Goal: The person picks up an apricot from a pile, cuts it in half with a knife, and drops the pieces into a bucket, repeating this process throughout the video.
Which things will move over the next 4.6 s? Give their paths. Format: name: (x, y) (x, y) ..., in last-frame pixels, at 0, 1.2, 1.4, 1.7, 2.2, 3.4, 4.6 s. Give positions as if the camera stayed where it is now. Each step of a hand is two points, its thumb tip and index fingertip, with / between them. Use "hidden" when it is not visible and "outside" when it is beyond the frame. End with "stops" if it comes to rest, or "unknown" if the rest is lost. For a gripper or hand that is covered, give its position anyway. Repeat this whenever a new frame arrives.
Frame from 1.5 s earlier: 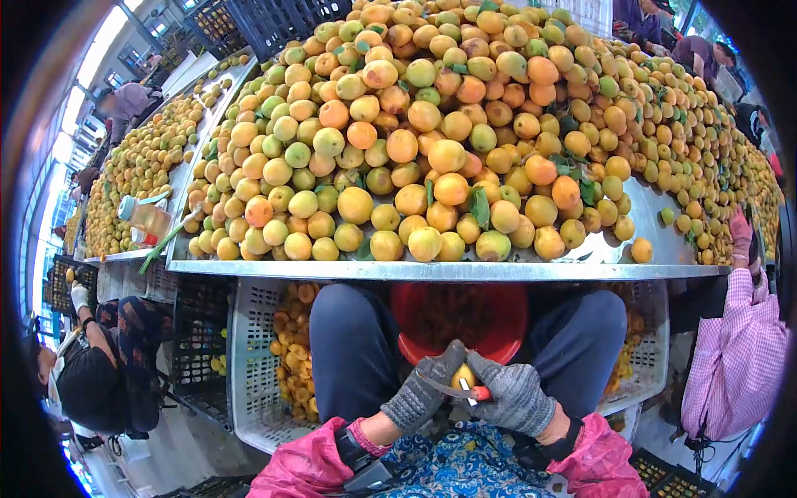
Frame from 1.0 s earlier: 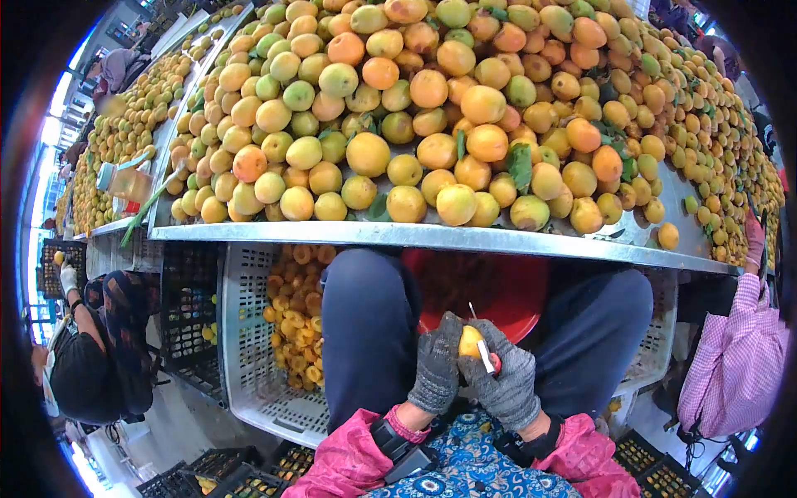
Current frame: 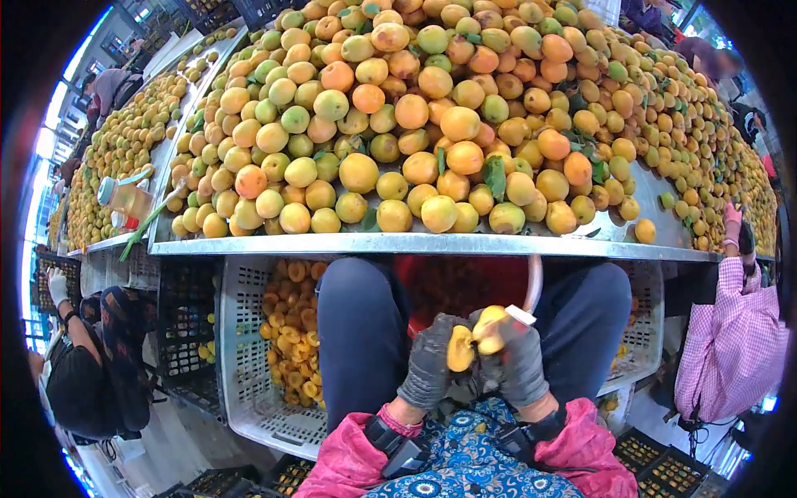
curved knife with red handle: (528, 303) (521, 337) (475, 357) (538, 335) (535, 320) (577, 295) (554, 303)
yellow apricot: (476, 339) (480, 357) (469, 355) (482, 354) (497, 355) (480, 371) (483, 385)
left hand: (467, 334)/(468, 324) (454, 354)/(469, 340) (443, 337)/(464, 343) (440, 324)/(466, 331) (264, 366)/(254, 341) (459, 334)/(497, 347) (495, 376)/(495, 354)
right hand: (470, 344)/(480, 315) (477, 361)/(493, 328) (452, 374)/(477, 333) (511, 370)/(491, 338) (526, 351)/(487, 337) (539, 326)/(519, 318) (521, 313)/(500, 328)

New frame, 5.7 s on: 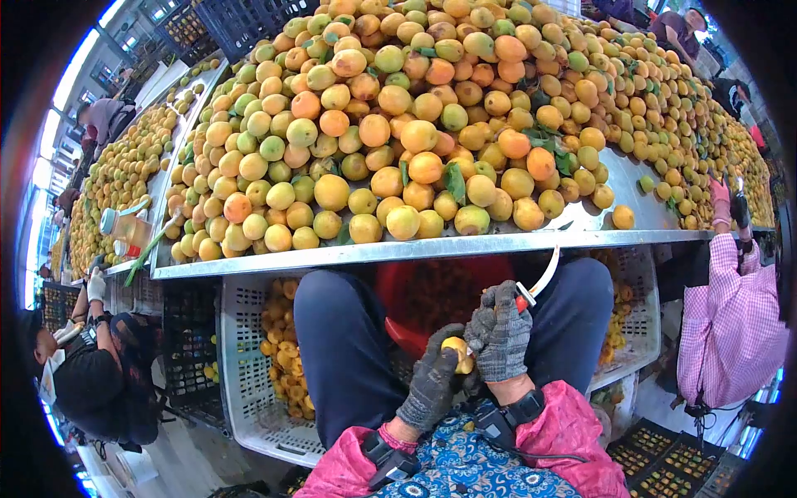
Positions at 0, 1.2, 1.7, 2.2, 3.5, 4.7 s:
curved knife with red handle: (534, 288) (491, 314) (514, 296) (433, 350) (548, 321) (501, 293)
yellow apricot: (457, 355) (454, 386) (454, 383) (439, 391) (454, 375) (455, 383)
left hand: (454, 348)/(463, 330) (435, 351)/(461, 350) (447, 361)/(450, 354) (431, 352)/(445, 344) (431, 349)/(465, 354) (469, 387)/(456, 352)
right hand: (505, 286)/(490, 299) (440, 349)/(444, 334) (482, 297)/(468, 313) (414, 366)/(409, 361) (505, 318)/(494, 320) (466, 304)/(455, 318)

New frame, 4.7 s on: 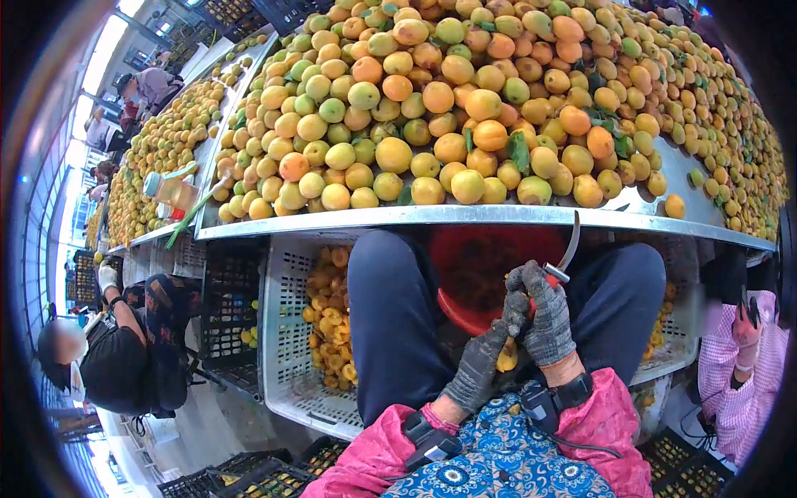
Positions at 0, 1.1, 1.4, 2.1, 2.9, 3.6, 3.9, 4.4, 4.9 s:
curved knife with red handle: (563, 263) (551, 273) (549, 273) (527, 313) (532, 299) (421, 273) (442, 328) (528, 321) (511, 294)
yellow apricot: (507, 356) (497, 354) (490, 349) (493, 327) (488, 332) (434, 351) (448, 344) (492, 338) (497, 313)
left hand: (519, 362)/(513, 323) (500, 339)/(498, 320) (497, 341)/(490, 320) (480, 307)/(501, 302) (472, 325)/(480, 327) (442, 351)/(426, 335) (424, 321)/(458, 327) (492, 352)/(495, 324) (485, 320)/(485, 304)
right hand: (529, 271)/(516, 285) (513, 280)/(506, 295) (513, 277)/(507, 293) (494, 322)/(498, 308) (498, 310)/(491, 313) (378, 323)/(385, 288) (437, 362)/(442, 332) (499, 331)/(498, 311) (493, 327)/(504, 301)

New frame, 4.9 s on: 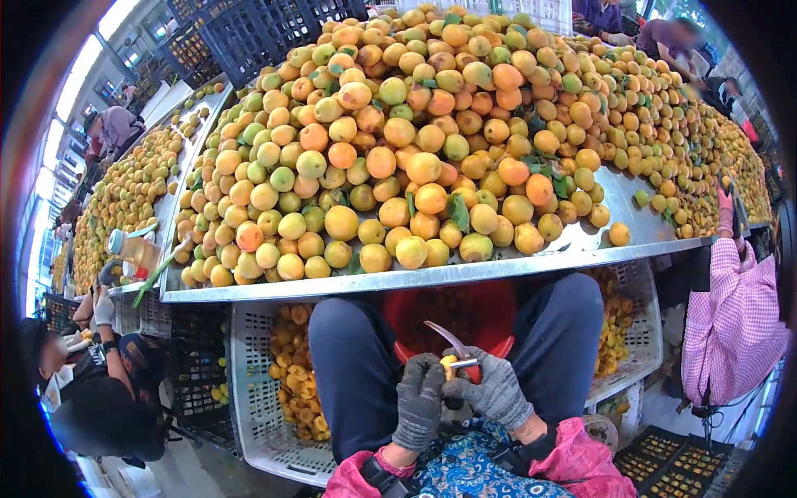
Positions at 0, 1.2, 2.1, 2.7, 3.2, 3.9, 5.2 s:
curved knife with red handle: (458, 349) (454, 359) (455, 349) (448, 372) (450, 375) (460, 335) (515, 323)
left hand: (438, 372)/(437, 358) (451, 372)/(453, 364) (434, 362)/(440, 347) (442, 371)/(443, 357) (441, 377)/(435, 365) (436, 349)/(435, 337) (426, 216)/(420, 184)
right hand: (444, 380)/(453, 355) (444, 378)/(447, 352) (442, 372)/(452, 352) (450, 393)/(444, 363) (445, 394)/(445, 362) (443, 357)/(442, 343) (505, 344)/(500, 338)

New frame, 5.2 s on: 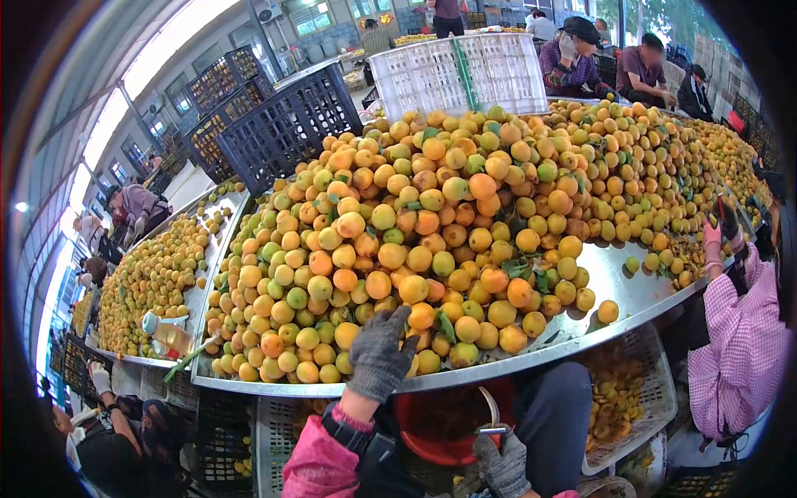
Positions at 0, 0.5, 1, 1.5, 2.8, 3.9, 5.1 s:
curved knife with red handle: (493, 417) (505, 407) (470, 422) (471, 428) (450, 448) (466, 438) (470, 436)
orange-yellow apricot: (420, 316) (416, 318) (443, 417) (447, 427) (445, 444) (437, 451) (449, 471)
left hand: (411, 336)/(403, 311) (429, 328)/(411, 302) (425, 424)/(444, 407) (428, 438)/(448, 414) (461, 461)/(429, 428) (415, 456)/(427, 445) (424, 448)/(449, 450)
right hand: (483, 435)/(481, 430) (497, 426)/(493, 416) (468, 444)/(474, 418) (469, 453)/(475, 425) (452, 466)/(458, 427) (468, 456)/(466, 470) (438, 455)/(438, 438)

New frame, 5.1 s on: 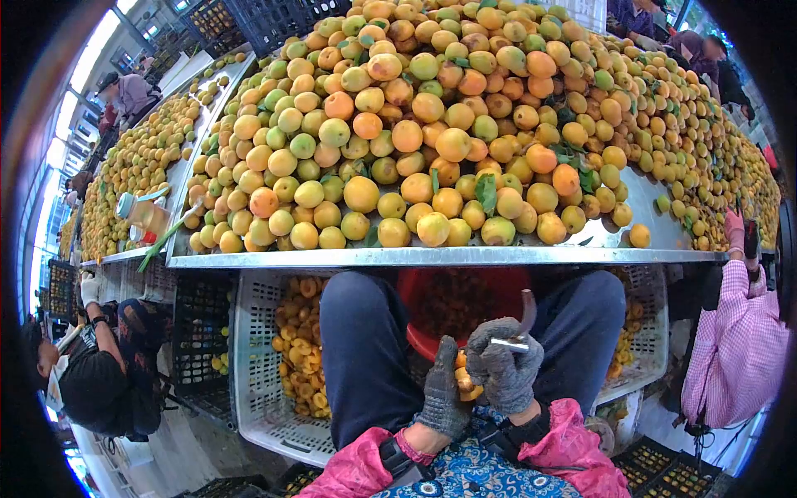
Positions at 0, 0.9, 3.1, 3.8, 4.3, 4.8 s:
curved knife with red handle: (523, 329) (524, 283) (475, 320) (485, 310) (624, 255) (609, 255)
orange-yellow apricot: (466, 376) (457, 300) hidden hidden hidden hidden
left hand: (443, 342)/(472, 348) (455, 290)/(467, 289) (313, 330)/(316, 313) (313, 292)/(300, 280) (549, 175)/(537, 137) (551, 175)/(537, 132)
right hand: (485, 350)/(477, 329) (506, 296)/(490, 303) (474, 358)/(472, 341) (488, 340)/(488, 321) (614, 266)/(596, 264) (598, 264)/(580, 266)

